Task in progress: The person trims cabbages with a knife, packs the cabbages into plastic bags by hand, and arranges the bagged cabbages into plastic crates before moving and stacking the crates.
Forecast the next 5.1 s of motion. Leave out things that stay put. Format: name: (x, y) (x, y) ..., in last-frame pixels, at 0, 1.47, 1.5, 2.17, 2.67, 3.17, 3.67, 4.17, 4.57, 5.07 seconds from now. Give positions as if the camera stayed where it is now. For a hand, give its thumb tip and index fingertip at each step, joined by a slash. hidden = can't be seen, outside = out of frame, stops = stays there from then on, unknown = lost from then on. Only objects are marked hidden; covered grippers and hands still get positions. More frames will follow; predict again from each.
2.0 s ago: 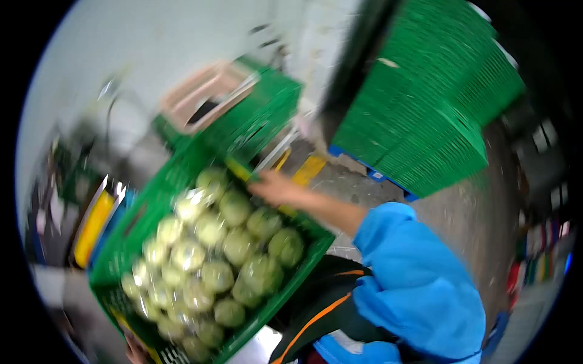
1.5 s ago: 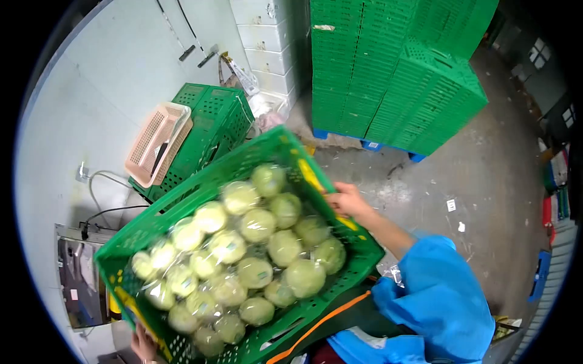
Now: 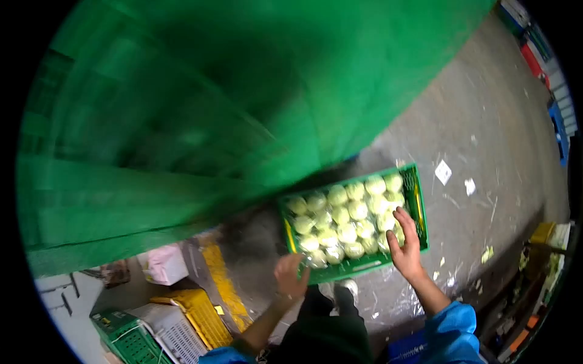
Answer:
right hand: (390, 234)/(395, 214) outside outside unknown

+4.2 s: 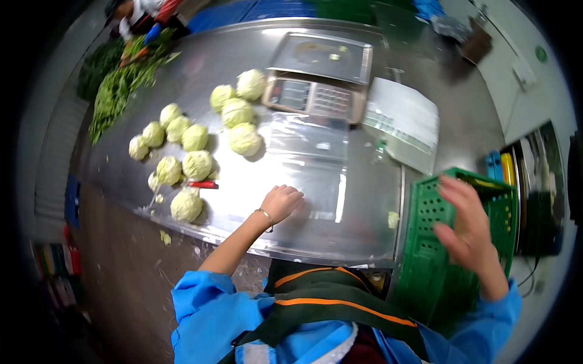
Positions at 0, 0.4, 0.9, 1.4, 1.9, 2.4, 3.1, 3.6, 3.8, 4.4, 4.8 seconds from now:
green cabbage: (237, 113) (232, 110) (311, 48) (320, 50) (323, 48) (314, 198) (224, 183) (195, 160) (201, 161) (213, 180) (216, 171)
pale green cabbage: (244, 139) (244, 139) (244, 139) (244, 139) (244, 139) (244, 139) (244, 139) (241, 135) (257, 121) (214, 173) (219, 185)
clear plastic bag: (308, 168) (308, 168) (318, 166) (302, 159) (304, 195) (300, 177) (252, 190) (235, 180) (246, 177) (233, 186) (245, 184)
left hand: (302, 201)/(302, 196) (278, 211)/(280, 199) (287, 203)/(289, 196) (286, 175)/(288, 170) (275, 224)/(281, 213) (273, 221)/(282, 197) (204, 201)/(195, 170) (193, 188)/(193, 149) (201, 193)/(201, 151) (192, 199)/(188, 158) (191, 180)/(197, 144)
right hand: (432, 229)/(436, 190) (217, 121)/(238, 95) (298, 57)/(319, 35) (408, 78)/(417, 76) (323, 60)/(337, 31) (337, 176)/(319, 173) (244, 172)/(249, 176) (229, 144)/(234, 119) (246, 113)/(253, 105) (226, 194)/(239, 162) (242, 173)/(255, 153)

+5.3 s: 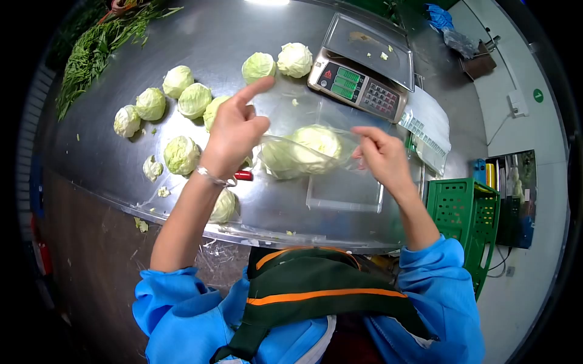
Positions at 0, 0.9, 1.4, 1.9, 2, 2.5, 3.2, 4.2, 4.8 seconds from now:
green cabbage: (281, 158) (300, 160) (300, 160) (300, 160) (300, 160) (300, 160) (335, 218) (390, 244) (346, 175)
pale green cabbage: (315, 149) (318, 198) (318, 198) (318, 198) (318, 198) (318, 198) (375, 217) (407, 255) (377, 194)
clear plastic bag: (305, 152) (312, 200) (318, 202) (316, 198) (316, 197) (316, 197) (351, 216) (390, 243) (358, 186)
left hand: (262, 131)/(271, 85) (286, 242)/(279, 252) (289, 242)/(291, 250) (297, 240)/(299, 244) (295, 237)/(298, 243) (294, 223)/(309, 214) (241, 157)/(250, 157) (420, 149)/(431, 173) (332, 181)/(335, 180)
right hand: (364, 142)/(355, 134) (353, 244)/(353, 231) (326, 270)/(327, 267) (307, 257)/(305, 253) (340, 262)/(338, 259) (344, 232)/(348, 222) (424, 203)/(416, 203) (474, 250)/(459, 238) (423, 213)/(414, 212)

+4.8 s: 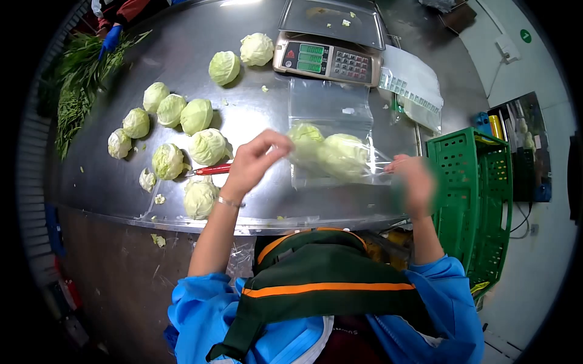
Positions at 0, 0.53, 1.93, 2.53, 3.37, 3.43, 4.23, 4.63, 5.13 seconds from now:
green cabbage: (305, 143) (320, 156) (311, 147) (301, 151) stops
pale green cabbage: (343, 156) (353, 175) (426, 197) (108, 218) (119, 195) (120, 194) (116, 192) (104, 195) (87, 196)
clear plastic bag: (332, 155) (334, 185) (346, 170) (322, 166) stops
red-handled knife: (200, 171) (200, 171) (200, 171) (200, 171) (138, 165) (131, 173) (128, 185) (120, 172) (107, 176)
left hand: (284, 150)/(288, 148) (336, 232)/(340, 213) (311, 164)/(313, 138) (125, 240)/(127, 208) (135, 190)/(126, 200) (136, 190)/(126, 199) (131, 193)/(129, 197) (128, 199)/(119, 196) (122, 207)/(106, 194)
right hand: (405, 169)/(394, 170) (386, 214)/(382, 212) (435, 213)/(444, 168) (229, 173)/(231, 161) (145, 178)/(148, 167) (137, 181)/(139, 173) (135, 184)/(127, 181) (119, 188)/(122, 164) (106, 187)/(102, 179)

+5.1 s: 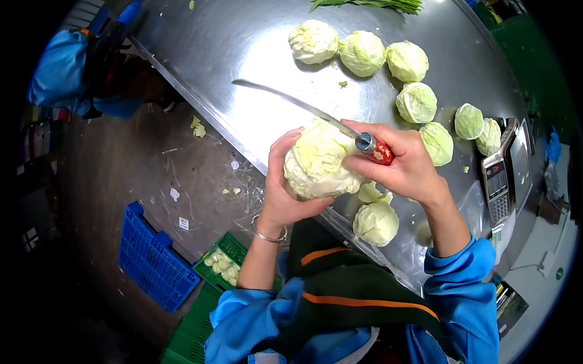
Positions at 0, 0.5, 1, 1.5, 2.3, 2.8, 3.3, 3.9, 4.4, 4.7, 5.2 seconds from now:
pale green cabbage: (322, 162) (332, 155) (372, 171) (335, 179) (348, 189) (414, 267) (485, 327) (453, 337) (457, 341) (446, 329) (434, 345)
clear plastic bag: (440, 254) (440, 254) (440, 254) (440, 254) (440, 254) (440, 254) (440, 254) (440, 254) (434, 266) (431, 265) (429, 268)
red-handled knife: (360, 139) (380, 129) (415, 167) (420, 140) (377, 161) (349, 175) (369, 187) (454, 199) stops
left hand: (330, 198)/(297, 133) (344, 191)/(292, 138) (318, 151)/(288, 119) (320, 200)/(291, 140) (334, 233)/(290, 135) (328, 146)/(287, 118) (384, 220)/(380, 198) (447, 309)/(466, 291) (428, 317)/(441, 317) (418, 319)/(439, 309) (420, 315)/(437, 311)
right hand: (350, 161)/(349, 133) (367, 146)/(357, 126) (385, 191)/(391, 147) (394, 175)/(389, 146) (380, 167)/(390, 130) (441, 277)/(423, 201) (478, 344)/(492, 312) (462, 341)/(466, 321) (469, 336)/(466, 331) (453, 332)/(450, 316) (447, 342)/(438, 317)

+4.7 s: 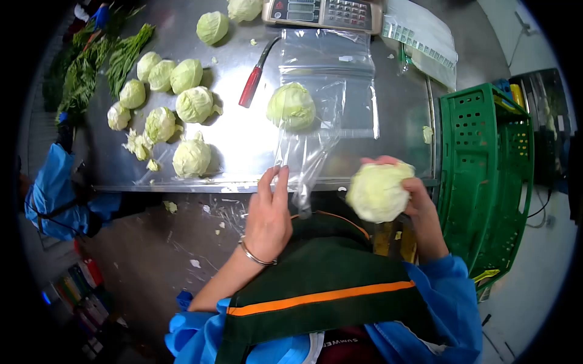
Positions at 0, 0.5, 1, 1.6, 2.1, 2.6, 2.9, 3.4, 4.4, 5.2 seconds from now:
green cabbage: (291, 106) (291, 106) (291, 106) (291, 106) (291, 106) (291, 106) (291, 106) (291, 106) (291, 106) (292, 140)
pale green cabbage: (379, 190) (350, 235) (392, 178) (365, 158) (382, 150) (432, 178) (306, 229) (273, 175) (283, 163) (274, 124)
clear plastic bag: (308, 136) (307, 142) (301, 141) (302, 144) (312, 154) (318, 146) (314, 134) (304, 153) (303, 157) (308, 133)
left hand: (278, 206)/(284, 171) (281, 200)/(284, 176) (248, 200)/(258, 183) (252, 198)/(252, 194) (247, 220)/(247, 214) (266, 204)/(274, 192) (272, 204)/(282, 175) (268, 209)/(271, 167) (260, 182)/(265, 168) (207, 110)/(221, 119)
right hand: (411, 183)/(379, 164) (376, 213)/(334, 182) (414, 164)/(391, 149) (302, 184)/(294, 177) (381, 145)/(399, 122) (464, 170)/(436, 141) (345, 192)/(312, 182) (334, 203)/(358, 170) (326, 176)/(324, 173) (420, 71)/(413, 69)

